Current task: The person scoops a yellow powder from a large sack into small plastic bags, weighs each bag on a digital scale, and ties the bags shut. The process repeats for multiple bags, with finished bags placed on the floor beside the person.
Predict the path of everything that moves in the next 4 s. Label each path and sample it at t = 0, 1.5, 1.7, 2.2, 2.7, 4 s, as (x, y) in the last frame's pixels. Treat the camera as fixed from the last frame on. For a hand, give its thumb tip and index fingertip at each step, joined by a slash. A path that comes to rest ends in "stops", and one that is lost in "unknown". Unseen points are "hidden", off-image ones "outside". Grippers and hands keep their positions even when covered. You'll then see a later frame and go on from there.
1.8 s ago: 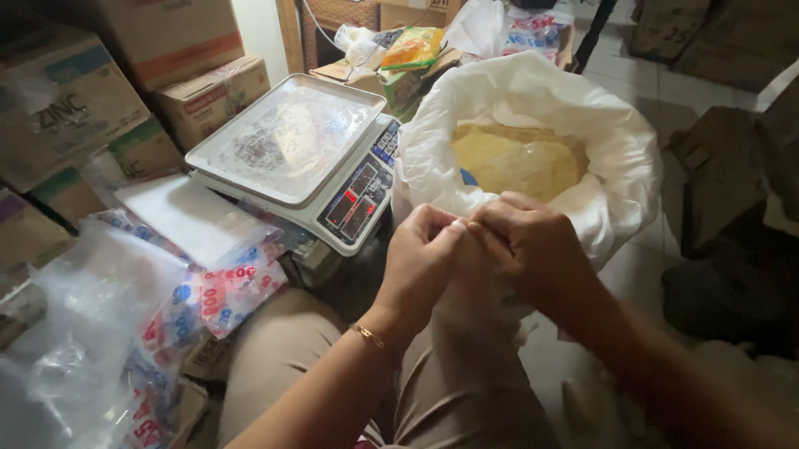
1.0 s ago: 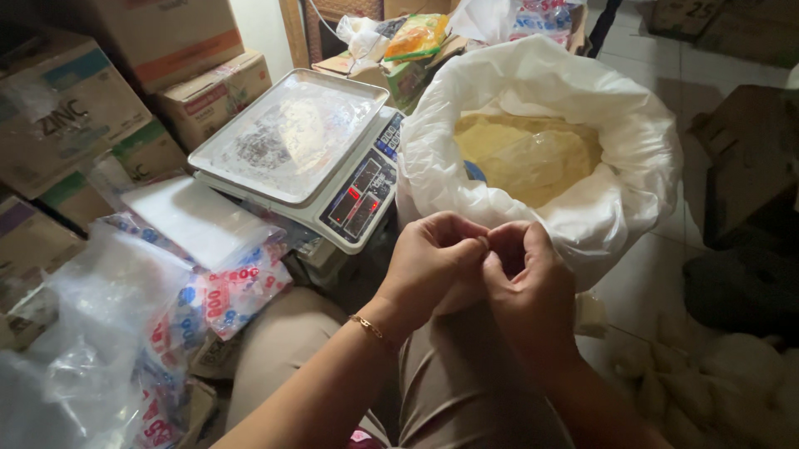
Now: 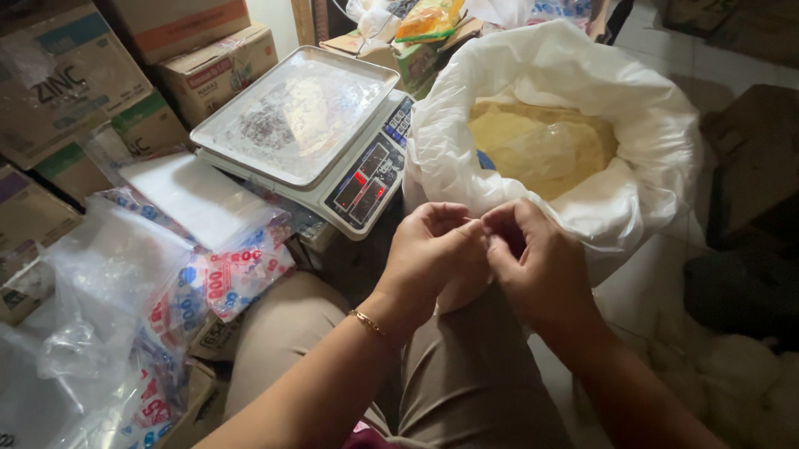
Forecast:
small plastic bag filled with yellow powder: (463, 284) (477, 276) (476, 273) (473, 267) (543, 275) (739, 401)
left hand: (473, 226)/(468, 215) (493, 252)/(477, 233) (490, 243)/(475, 235) (492, 298)/(466, 235) (542, 278)/(534, 235) (635, 361)/(654, 346)
right hand: (491, 235)/(492, 223) (491, 224)/(483, 241) (494, 222)/(497, 244) (503, 225)/(500, 249) (562, 271)/(525, 261) (762, 393)/(745, 378)

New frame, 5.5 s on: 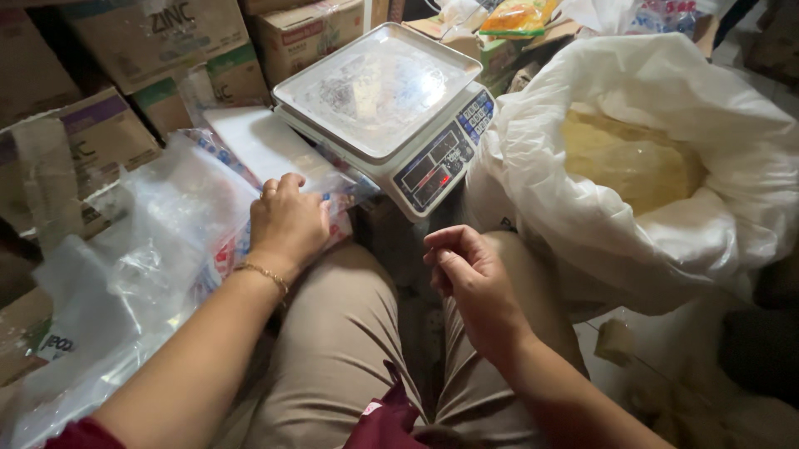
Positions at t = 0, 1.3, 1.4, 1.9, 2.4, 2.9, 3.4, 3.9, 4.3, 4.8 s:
empty clear plastic bag: (271, 150) (279, 149) (279, 150) (282, 150) (282, 154) (330, 170) (441, 245) (436, 269) (413, 213) (465, 211)
left hand: (324, 208)/(319, 204) (319, 191)/(316, 185) (319, 198)/(315, 193) (325, 209)/(320, 196) (322, 201)/(305, 198) (371, 149)/(370, 156) (439, 217)/(446, 225) (436, 256)/(438, 264) (460, 206)/(460, 231) (447, 188)/(457, 183)
right hand: (441, 256)/(430, 246) (438, 258)/(430, 252) (439, 258)/(430, 253) (442, 261)/(431, 256) (440, 262)/(430, 256) (451, 233)/(440, 227) (469, 229)/(461, 217) (460, 270)/(461, 259) (457, 230)/(459, 222) (504, 194)/(501, 185)

